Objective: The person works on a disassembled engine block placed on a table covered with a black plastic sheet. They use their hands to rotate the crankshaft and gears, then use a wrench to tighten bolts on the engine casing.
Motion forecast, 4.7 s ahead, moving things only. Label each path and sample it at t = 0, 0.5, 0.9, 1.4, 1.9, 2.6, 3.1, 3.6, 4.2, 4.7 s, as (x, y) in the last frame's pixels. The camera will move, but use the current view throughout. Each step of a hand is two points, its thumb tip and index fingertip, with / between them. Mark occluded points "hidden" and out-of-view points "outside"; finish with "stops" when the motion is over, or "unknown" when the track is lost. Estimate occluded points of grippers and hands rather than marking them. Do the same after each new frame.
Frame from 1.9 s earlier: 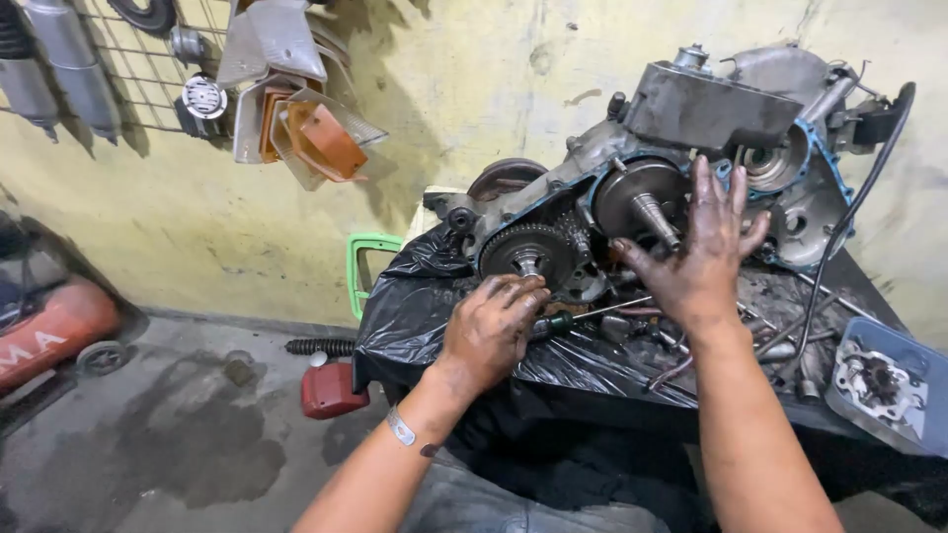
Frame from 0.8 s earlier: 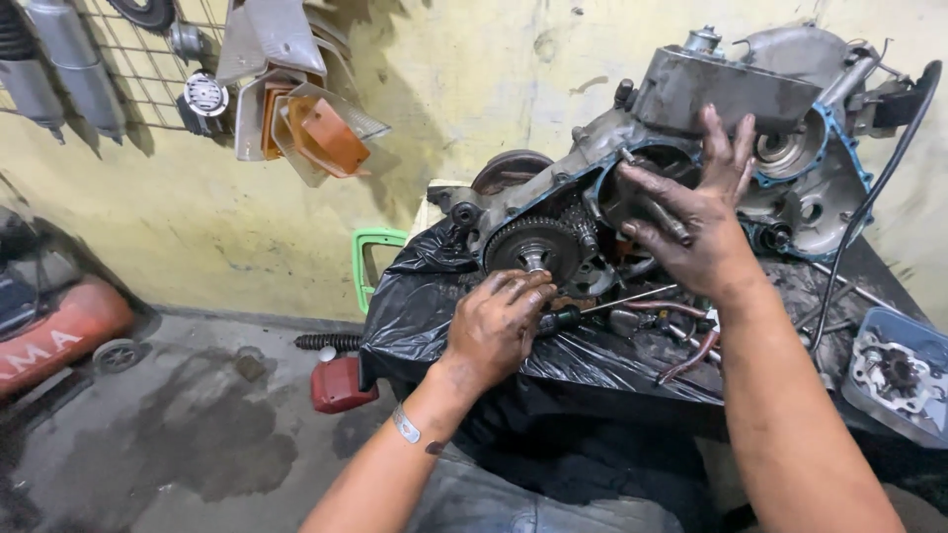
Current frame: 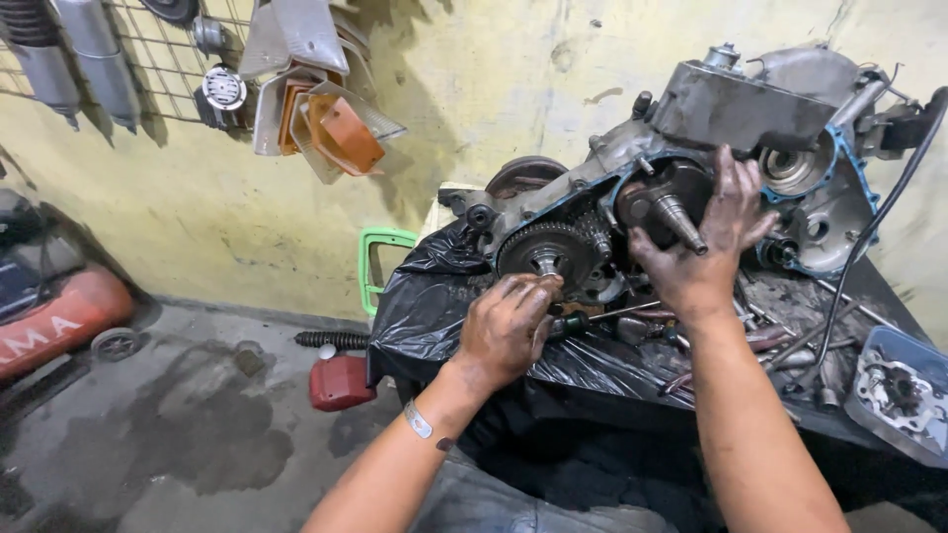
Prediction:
right hand: (635, 242)/(723, 152) (650, 252)/(720, 161) (647, 248)/(710, 164) (677, 256)/(723, 166) (636, 244)/(689, 167) (639, 194)/(676, 164) (645, 231)/(704, 171) (648, 228)/(667, 179) (644, 217)/(679, 183) (648, 225)/(658, 183)

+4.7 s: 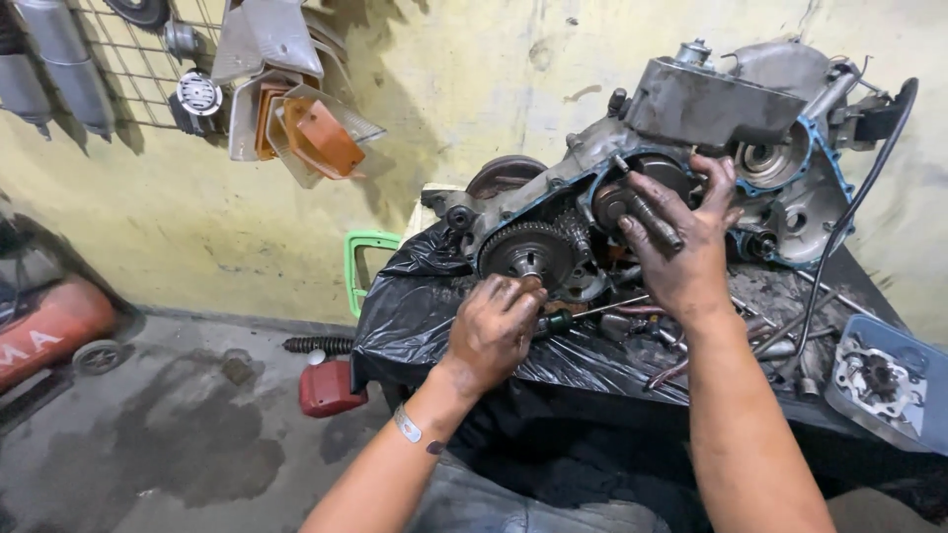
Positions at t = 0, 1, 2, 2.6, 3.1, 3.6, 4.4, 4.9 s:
left hand: (537, 301)/(543, 299) (538, 298)/(539, 295) (540, 288)/(557, 308) (540, 272)/(557, 294) (548, 275)/(552, 299) (540, 275)/(549, 299) stops
right hand: (626, 222)/(635, 179) (632, 209)/(679, 206) (631, 202)/(683, 162) (613, 223)/(675, 156) (617, 213)/(683, 159) (650, 239)/(667, 156) (610, 236)/(666, 159) (613, 240)/(650, 167)

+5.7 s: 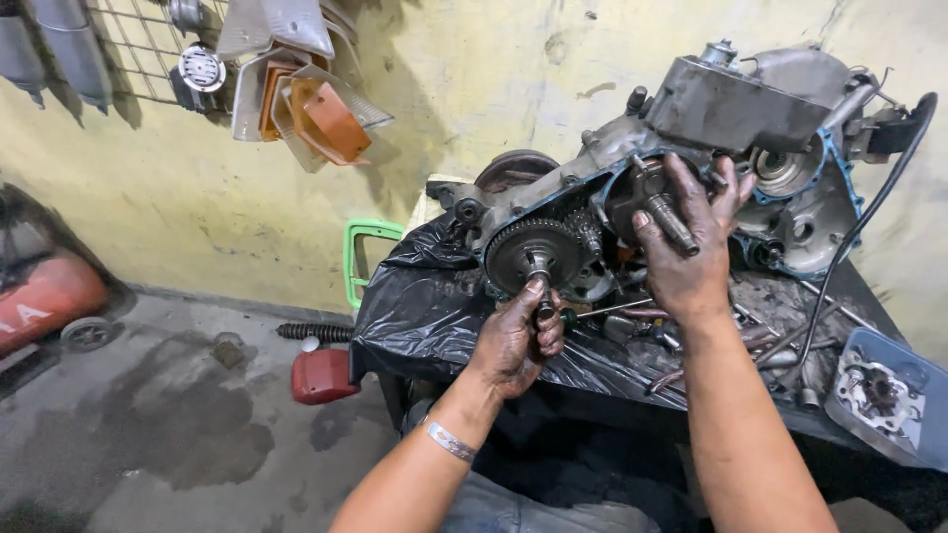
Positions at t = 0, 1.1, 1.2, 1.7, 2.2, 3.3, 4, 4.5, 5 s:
right hand: (635, 222)/(671, 162) (627, 198)/(704, 163) (636, 187)/(706, 163) (627, 203)/(738, 174) (668, 246)/(717, 163) (624, 244)/(648, 181) (615, 215)/(709, 166) (644, 251)/(722, 164) (645, 228)/(698, 168)

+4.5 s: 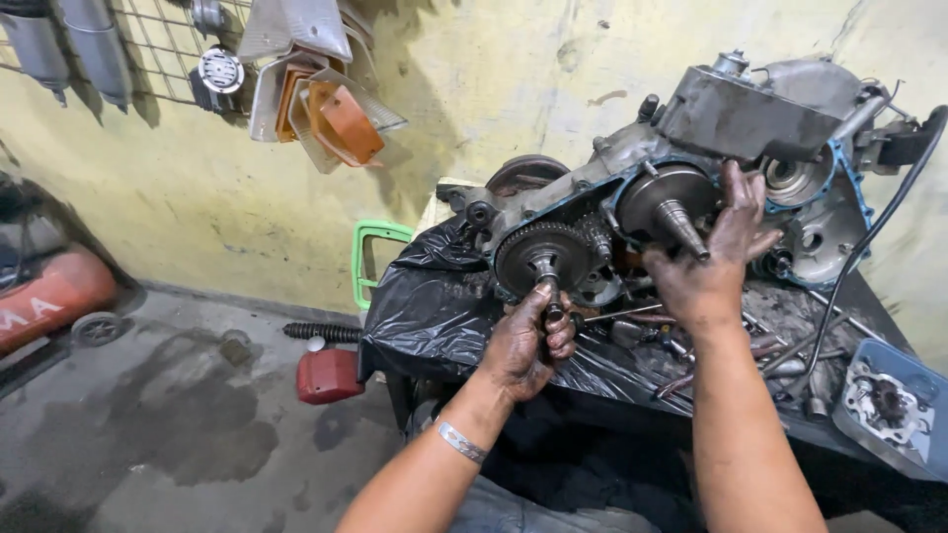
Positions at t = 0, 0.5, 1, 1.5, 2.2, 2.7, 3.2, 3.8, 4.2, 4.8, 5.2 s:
left hand: (549, 284)/(563, 305) (547, 285)/(562, 304) (548, 285)/(568, 302) (547, 287)/(569, 303) (545, 289)/(571, 309) (546, 288)/(569, 309) (540, 277)/(576, 296) (544, 280)/(571, 299) (544, 281)/(570, 300) (542, 310)/(512, 251) (549, 306)/(523, 241)
right hand: (650, 257)/(730, 171) (651, 233)/(706, 175) (650, 226)/(686, 170) (652, 233)/(682, 183) (649, 228)/(698, 200) (656, 225)/(691, 235) (647, 232)/(716, 178) (655, 229)/(705, 229) (657, 254)/(695, 251) (690, 236)/(646, 190) (659, 245)/(699, 222)

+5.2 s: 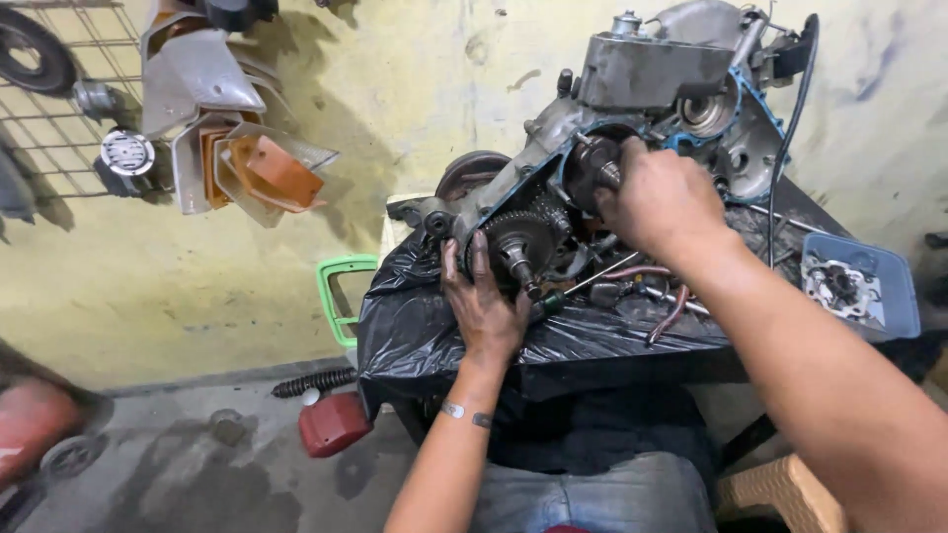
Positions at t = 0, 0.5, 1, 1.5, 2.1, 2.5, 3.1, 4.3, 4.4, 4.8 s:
large toothed gear on shaft: (514, 246) (514, 246) (510, 250) (507, 247) (501, 250) (500, 247) stops
left hand: (523, 286)/(482, 235) (528, 286)/(489, 230) (523, 279)/(520, 255) (518, 283)/(523, 263) (531, 282)/(521, 267) (529, 281)/(523, 265) stops
right hand: (603, 203)/(631, 172) (597, 220)/(623, 173) (600, 208)/(631, 179) (601, 169)/(635, 169) (619, 198)/(590, 160) (588, 204)/(618, 214) (623, 196)/(591, 161) (595, 168)/(638, 172) (593, 173)/(633, 160) (635, 196)/(573, 169)

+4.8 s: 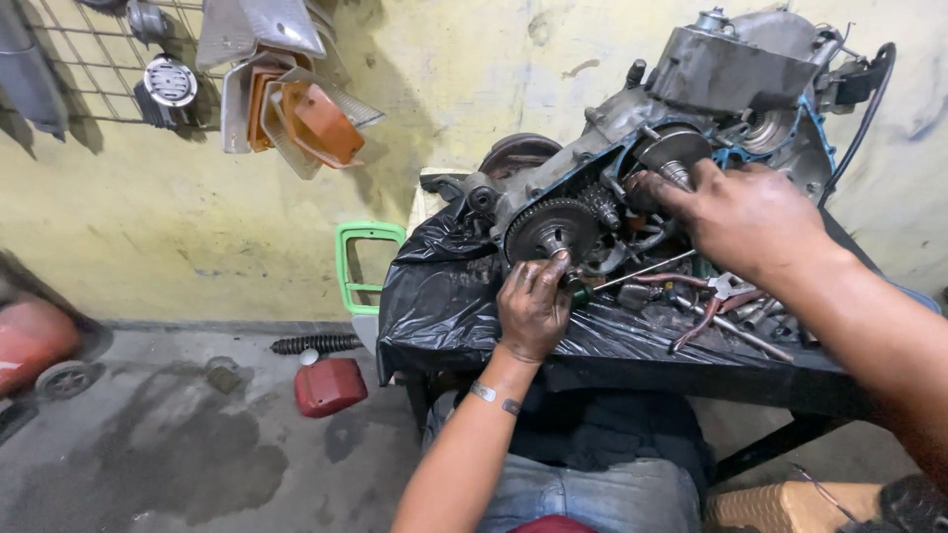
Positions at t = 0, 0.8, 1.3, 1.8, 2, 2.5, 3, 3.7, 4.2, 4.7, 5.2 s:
right hand: (702, 207)/(640, 169) (656, 182)/(685, 209) (634, 202)/(679, 171) (669, 188)/(677, 186) (667, 182)/(676, 175) (638, 179)/(696, 181) (668, 174)/(672, 174) (647, 163)/(695, 184) (642, 194)/(685, 172) (648, 189)/(684, 173) (651, 182)/(692, 160)

